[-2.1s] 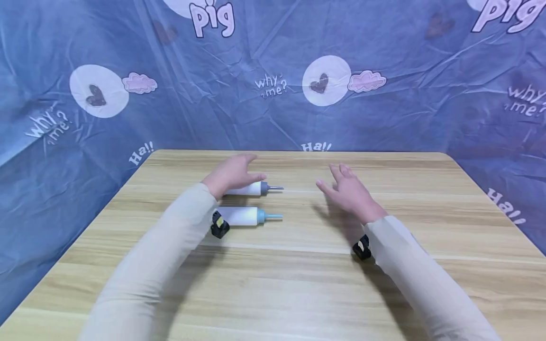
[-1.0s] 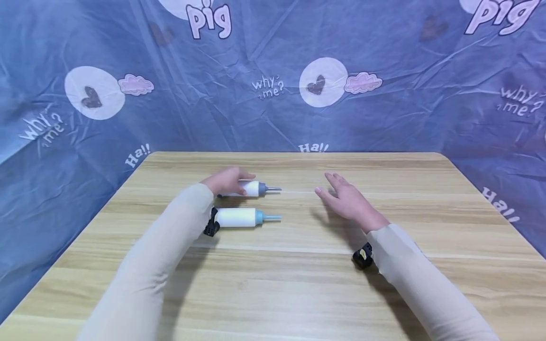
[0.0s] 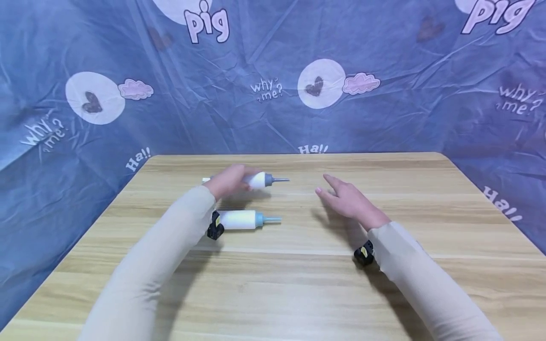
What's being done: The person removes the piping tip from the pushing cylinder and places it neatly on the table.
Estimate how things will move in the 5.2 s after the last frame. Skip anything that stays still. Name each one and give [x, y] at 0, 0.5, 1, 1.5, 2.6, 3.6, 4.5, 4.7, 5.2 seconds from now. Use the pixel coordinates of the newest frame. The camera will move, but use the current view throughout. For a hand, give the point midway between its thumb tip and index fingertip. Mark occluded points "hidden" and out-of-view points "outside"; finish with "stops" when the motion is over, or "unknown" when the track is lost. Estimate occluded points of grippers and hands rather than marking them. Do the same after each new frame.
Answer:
white piping cylinder with gray plunger end: [247, 180] [266, 183] [277, 194] [278, 198] [280, 197] [279, 201] [277, 205] stops
gray screw-on collar ring: [269, 179] [290, 182] [299, 192] [302, 195] [304, 194] [303, 199] [302, 204] stops
long gray piping tip: [281, 180] [302, 182] [311, 191] [312, 195] [315, 194] [315, 200] hidden hidden [312, 205]
left hand: [261, 180] [281, 183] [291, 195] [294, 199] [295, 198] [295, 202] [294, 206] stops
right hand: [327, 179] [314, 179] [304, 189] [303, 199] [306, 196] [304, 203] [306, 204] [306, 206] [304, 208]

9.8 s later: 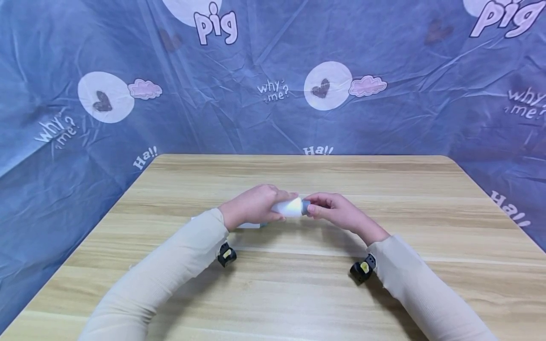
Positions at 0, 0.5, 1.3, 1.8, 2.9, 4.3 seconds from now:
white piping cylinder with gray plunger end: [281, 207] [279, 208] [276, 202] [264, 194] [249, 194] [249, 195]
left hand: [297, 210] [295, 209] [289, 202] [277, 193] [260, 194] [261, 194]

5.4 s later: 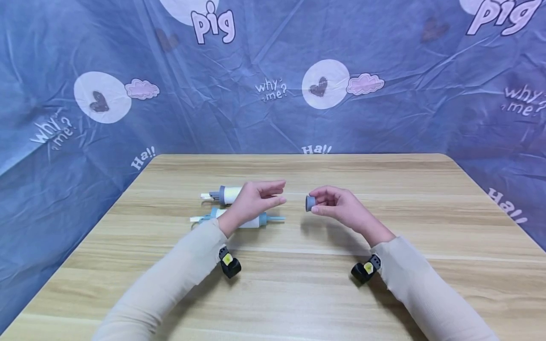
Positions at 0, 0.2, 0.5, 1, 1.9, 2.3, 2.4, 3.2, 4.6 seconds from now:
gray screw-on collar ring: [310, 203] [309, 202] [305, 204] [303, 204] [298, 204] [295, 204] [295, 204] [297, 208] [300, 215]
long gray piping tip: hidden hidden hidden hidden [307, 209] [305, 209] [305, 208] [305, 208] [292, 214]
left hand: [291, 191] [296, 195] [302, 200] [305, 203] [301, 202] [297, 202] [298, 202] [300, 206] [302, 213]
right hand: [316, 204] [315, 204] [312, 206] [309, 208] [314, 211] [316, 214] [317, 214] [316, 212] [311, 220]

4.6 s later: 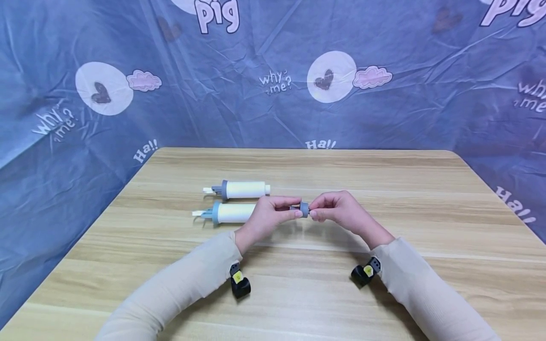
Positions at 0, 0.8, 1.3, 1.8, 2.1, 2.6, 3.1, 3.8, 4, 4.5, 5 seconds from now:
gray screw-on collar ring: [305, 209] [303, 203] [304, 202] [307, 201] [311, 198] [318, 192] [329, 187] [352, 182] [355, 183] [355, 187] [353, 192]
long gray piping tip: [297, 208] [297, 202] [300, 202] [303, 202] [307, 200] [313, 193] [318, 186] [323, 181] [326, 183] [332, 187] [329, 190]
left hand: [307, 208] [305, 201] [306, 201] [310, 201] [313, 199] [321, 192] [328, 185] [326, 179] [329, 180] [336, 183] [333, 185]
right hand: [316, 214] [315, 203] [311, 204] [313, 204] [317, 202] [323, 196] [335, 188] [358, 184] [359, 184] [361, 188] [358, 192]

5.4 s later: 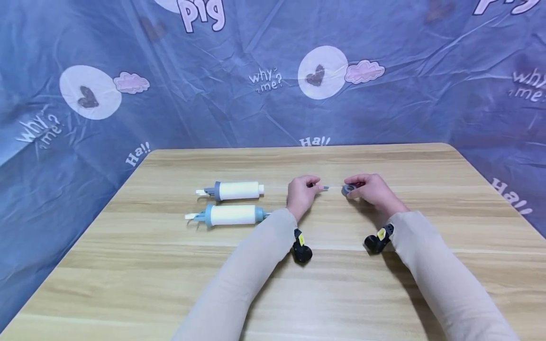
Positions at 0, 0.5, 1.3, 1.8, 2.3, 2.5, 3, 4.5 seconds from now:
left hand: [328, 183] [327, 184] [326, 186] [327, 186] [326, 172] [323, 166] [286, 184] [248, 216]
right hand: [354, 190] [353, 190] [352, 190] [352, 190] [353, 182] [349, 179] [335, 183] [323, 197]

